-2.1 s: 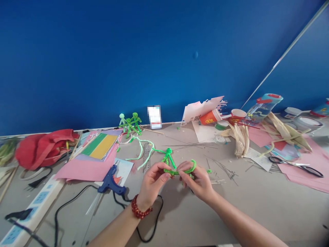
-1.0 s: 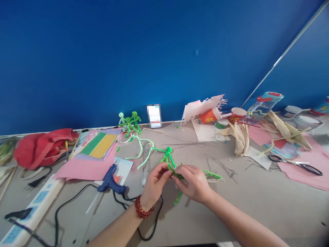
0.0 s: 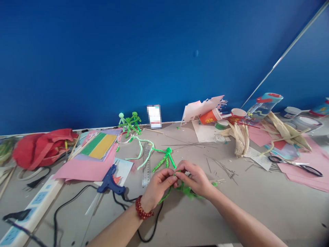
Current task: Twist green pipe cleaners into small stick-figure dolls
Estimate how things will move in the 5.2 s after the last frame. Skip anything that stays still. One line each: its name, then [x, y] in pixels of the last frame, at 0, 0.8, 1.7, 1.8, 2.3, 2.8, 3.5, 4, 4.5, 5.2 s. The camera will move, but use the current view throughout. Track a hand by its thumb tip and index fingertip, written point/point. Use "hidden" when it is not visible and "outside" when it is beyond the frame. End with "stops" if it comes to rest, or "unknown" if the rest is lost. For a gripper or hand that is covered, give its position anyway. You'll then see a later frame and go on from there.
tangled green pipe cleaner bundle: [184, 189] [182, 194] [177, 201] [172, 200] [179, 202] [173, 204] [173, 206] [170, 206] [170, 206] [163, 208]
left hand: [177, 177]/[176, 181] [178, 177]/[178, 185] [174, 178]/[174, 183] [175, 176]/[175, 179] [177, 178]/[176, 178] [177, 176]/[176, 184] [172, 179]/[175, 187] [176, 181]/[179, 185] [177, 180]/[179, 186] [176, 178]/[175, 187]
right hand: [177, 173]/[177, 176] [178, 170]/[182, 176] [176, 173]/[179, 179] [178, 169]/[182, 176] [178, 165]/[183, 175] [177, 168]/[182, 178] [174, 174]/[181, 184] [178, 168]/[186, 178] [177, 168]/[182, 179] [180, 176]/[182, 182]

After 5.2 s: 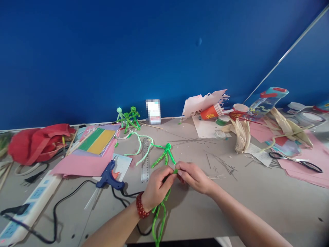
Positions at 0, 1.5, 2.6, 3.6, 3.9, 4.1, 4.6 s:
tangled green pipe cleaner bundle: [162, 204] [164, 201] [162, 188] [173, 183] [180, 175] [182, 171] [190, 157]
left hand: [175, 174]/[174, 183] [174, 169]/[176, 182] [161, 160]/[160, 163] [169, 165]/[172, 163] [166, 162]/[170, 163] [170, 167]/[175, 168] [182, 181]/[180, 181]
right hand: [179, 172]/[181, 178] [178, 173]/[180, 179] [186, 158]/[193, 175] [173, 170]/[182, 175] [180, 163]/[184, 166] [184, 160]/[186, 162] [196, 147]/[195, 152]

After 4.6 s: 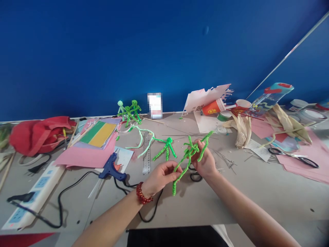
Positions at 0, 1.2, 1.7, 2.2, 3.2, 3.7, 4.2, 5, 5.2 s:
tangled green pipe cleaner bundle: [191, 150] [197, 146] [179, 173] [178, 173] [175, 174] [179, 173] [178, 175] [187, 201] [182, 202]
small black-handled scissors: [198, 174] [198, 174] [198, 174] [198, 174] [208, 174] [213, 177] [212, 180] [192, 184] [191, 185]
left hand: [183, 173]/[181, 173] [173, 160]/[179, 170] [169, 159]/[172, 160] [172, 160]/[170, 168] [168, 156]/[168, 166] [168, 156]/[171, 166] [170, 159]/[170, 172] [179, 169]/[175, 181] [179, 171]/[172, 182]
right hand: [197, 141]/[197, 146] [203, 138]/[200, 143] [177, 161]/[185, 170] [191, 152]/[193, 160] [212, 179]/[216, 182] [222, 183]/[224, 185] [217, 182]/[219, 182] [191, 183]/[199, 185] [189, 185]/[199, 185]

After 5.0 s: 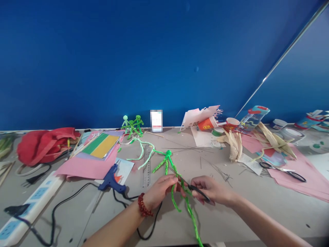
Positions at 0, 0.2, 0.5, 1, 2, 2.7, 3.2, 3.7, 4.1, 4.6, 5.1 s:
tangled green pipe cleaner bundle: [186, 199] [182, 201] [178, 207] [179, 206] [212, 142] [204, 139] stops
green pipe cleaner doll: [168, 157] [168, 157] [168, 157] [168, 157] [168, 157] [168, 157] [167, 157] [172, 158] [171, 165] [175, 165] [175, 168]
small black-handled scissors: [190, 187] [189, 188] [189, 188] [193, 188] [200, 121] [193, 143] stops
short green pipe cleaner piece: hidden hidden hidden [164, 196] [169, 186] [172, 180] [167, 172] [161, 163] [160, 169] [167, 169] hidden
left hand: [179, 178]/[175, 191] [178, 181]/[173, 192] [176, 182]/[169, 191] [177, 182]/[170, 191] [172, 170]/[170, 181] [172, 168]/[171, 174] [168, 165]/[166, 171] [162, 164]/[162, 166] [164, 166]/[165, 170] [165, 168]/[170, 168] [167, 168]/[171, 169]
right hand: [190, 193]/[198, 196] [188, 195]/[198, 196] [189, 194]/[198, 198] [189, 195]/[202, 201] [199, 126]/[201, 126] [195, 147]/[197, 146] [167, 159]/[174, 161] [172, 158]/[178, 160] [172, 168]/[177, 166] [174, 168]/[175, 171] [173, 169]/[175, 174]

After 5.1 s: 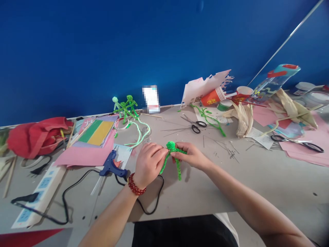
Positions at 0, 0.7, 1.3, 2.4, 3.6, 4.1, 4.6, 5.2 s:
left hand: [164, 153]/[169, 153] [164, 155]/[170, 154] [164, 154]/[168, 154] [167, 155]/[169, 156] [167, 154]/[169, 157] [165, 153]/[166, 154] [169, 156]/[170, 158] [169, 156]/[169, 160]
right hand: [171, 154]/[174, 158] [170, 151]/[174, 164] [170, 155]/[174, 162] [171, 156]/[170, 149] [173, 154]/[170, 142] [173, 155]/[169, 143] [173, 154]/[173, 140] [174, 157]/[172, 145]

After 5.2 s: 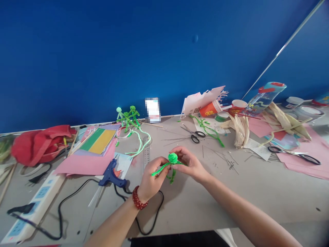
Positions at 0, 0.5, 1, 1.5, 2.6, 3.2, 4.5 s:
left hand: [169, 165]/[170, 169] [169, 165]/[170, 171] [171, 165]/[170, 169] [168, 166]/[174, 162] [167, 163]/[165, 164] [165, 165]/[172, 160] [167, 164]/[170, 163]

